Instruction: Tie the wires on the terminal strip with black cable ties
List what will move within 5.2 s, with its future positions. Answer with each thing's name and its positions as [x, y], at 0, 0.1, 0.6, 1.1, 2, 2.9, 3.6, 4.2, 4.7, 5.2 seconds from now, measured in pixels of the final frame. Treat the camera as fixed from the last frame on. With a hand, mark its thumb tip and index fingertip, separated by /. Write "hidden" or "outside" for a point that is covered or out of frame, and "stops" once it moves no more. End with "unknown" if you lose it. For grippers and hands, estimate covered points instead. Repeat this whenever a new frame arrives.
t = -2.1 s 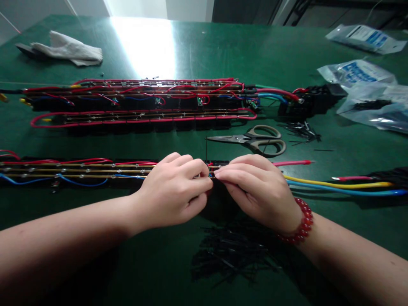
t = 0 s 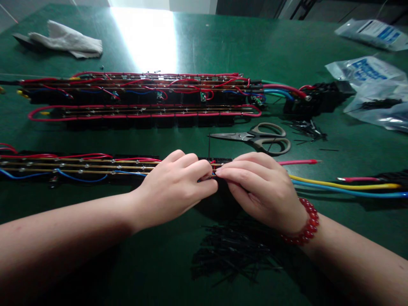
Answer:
black cable tie: [214, 174] [215, 173] [215, 174] [216, 175] [217, 178] [217, 181] [219, 185] [215, 192] [215, 189] [213, 189]
left hand: [210, 184]/[206, 186] [210, 185]/[205, 186] [212, 186]/[202, 187] [208, 183]/[204, 187] [208, 181]/[207, 187] [211, 182]/[204, 185] [213, 185]/[216, 179] [206, 179]/[210, 177] stops
right hand: [227, 177]/[216, 176] [227, 176]/[220, 177] [226, 177]/[231, 186] [225, 178]/[236, 190] [225, 179]/[235, 191] [224, 180]/[229, 187] [228, 189]/[237, 209] [222, 210]/[234, 229] [212, 209]/[231, 221] [214, 198]/[225, 207]

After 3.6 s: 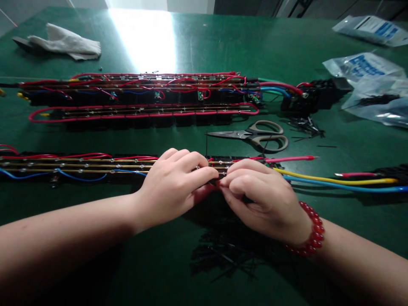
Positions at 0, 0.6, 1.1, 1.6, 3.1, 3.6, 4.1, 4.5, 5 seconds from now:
black cable tie: [217, 182] [214, 189] [213, 186] [211, 186] [212, 193] [212, 182] stops
black cable tie: hidden hidden hidden hidden hidden hidden hidden [217, 229] [213, 219]
left hand: [211, 182]/[214, 176] [204, 177]/[209, 175] [207, 175]/[207, 173] [207, 175]/[207, 174] [209, 177]/[207, 173] [217, 222]/[206, 216] [216, 226]/[207, 218] [217, 218]/[210, 215] [218, 220]/[213, 214]
right hand: [226, 186]/[234, 205] [220, 206]/[232, 224] [210, 206]/[229, 217] [212, 195]/[224, 204] [209, 226]/[235, 237] [236, 187]/[227, 190] [233, 172]/[220, 170] [232, 173]/[218, 170] [233, 173]/[222, 175]

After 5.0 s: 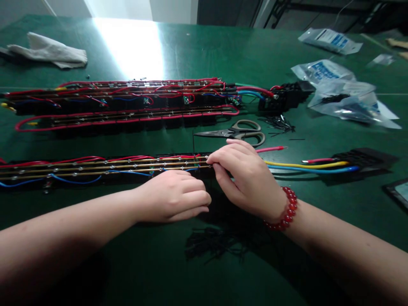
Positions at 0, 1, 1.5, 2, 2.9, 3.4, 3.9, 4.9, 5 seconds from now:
long black terminal strip with brass rails and wires: [177, 165] [168, 175] [168, 163] [169, 160] [166, 164] [167, 163] [168, 162] [184, 159] [185, 159]
black cable tie: [202, 206] [193, 184] [171, 150] [174, 167] [174, 171] [173, 173] [168, 192] [163, 194] [159, 194]
left hand: [206, 207]/[203, 203] [188, 167]/[188, 168] [170, 146]/[173, 151] [174, 147]/[177, 155] [174, 149]/[176, 155] [175, 149]/[175, 155] [176, 147]/[175, 153] [168, 163]/[175, 153] [170, 164]/[177, 149]
right hand: [217, 165]/[208, 168] [217, 231]/[211, 221] [181, 166]/[187, 162] [174, 191]/[170, 190] [177, 182]/[175, 185] [178, 187]/[174, 192] [170, 211]/[171, 215] [167, 223]/[166, 218] [166, 222]/[164, 219]

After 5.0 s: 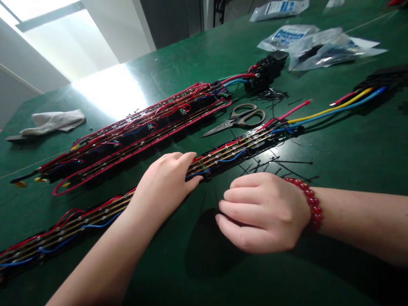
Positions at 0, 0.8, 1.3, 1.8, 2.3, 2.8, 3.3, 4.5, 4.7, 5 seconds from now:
long black terminal strip with brass rails and wires: [207, 162] [208, 165] [207, 170] stops
black cable tie: [203, 201] [209, 175] [217, 181] [211, 172] [204, 154] [201, 158] [212, 162] stops
left hand: [197, 172]/[195, 157] [189, 181]/[179, 174] [190, 157]/[183, 170] [201, 162]/[202, 160] [200, 161]/[203, 143] [201, 161]/[207, 154] [204, 164]/[211, 163] [209, 168]/[214, 162] [209, 168]/[214, 164] [204, 164]/[212, 163]
right hand: [224, 223]/[220, 222] [220, 190]/[220, 192] [224, 195]/[227, 199] [217, 184]/[220, 185] [216, 173]/[217, 174] [214, 170]/[215, 168] [216, 165]/[215, 165] stops

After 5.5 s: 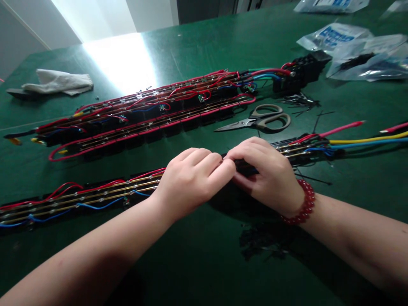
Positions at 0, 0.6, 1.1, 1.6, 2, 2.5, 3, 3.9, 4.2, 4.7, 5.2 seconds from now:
black cable tie: [224, 156] [223, 160] [223, 159] [225, 159] [226, 160] [224, 160] [225, 160] [226, 160] [227, 159] [213, 151] [212, 150]
left hand: [225, 165]/[225, 168] [218, 160]/[219, 160] [218, 161]/[217, 163] [221, 163]/[218, 166] [218, 161]/[219, 162] [218, 159]/[219, 162] [219, 162]/[221, 164] [217, 159]/[220, 162] [216, 159]/[219, 163] [212, 153]/[213, 159] [211, 152]/[213, 157]
right hand: [227, 164]/[227, 165] [230, 164]/[226, 165] [230, 163]/[228, 165] [230, 162]/[226, 164] [230, 164]/[228, 165] [231, 164]/[230, 168] [230, 164]/[229, 168] [235, 163]/[233, 170] [238, 162]/[237, 167] [226, 167]/[216, 157] [224, 166]/[218, 159]

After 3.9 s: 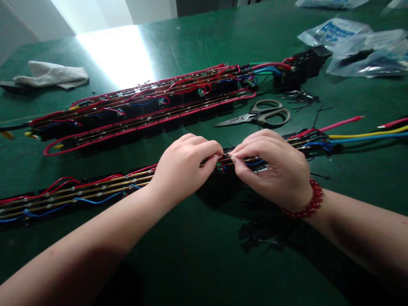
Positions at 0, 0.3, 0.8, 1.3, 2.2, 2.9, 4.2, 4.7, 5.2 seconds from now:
black cable tie: [226, 154] [227, 153] [213, 145] [212, 145] [210, 143] [207, 141] [210, 146] [209, 142] [209, 142]
left hand: [217, 153]/[220, 156] [216, 154]/[219, 157] [212, 147]/[213, 153] [211, 146]/[213, 151] [210, 146]/[211, 150] [208, 145]/[210, 149] [209, 148]/[207, 150] [234, 188]/[225, 189] [229, 189]/[224, 193]
right hand: [235, 157]/[234, 164] [239, 156]/[237, 161] [226, 161]/[216, 152] [224, 161]/[218, 153] [224, 161]/[217, 153] [225, 160]/[217, 156] [225, 160]/[215, 156] [230, 159]/[213, 157] [229, 158]/[214, 157]

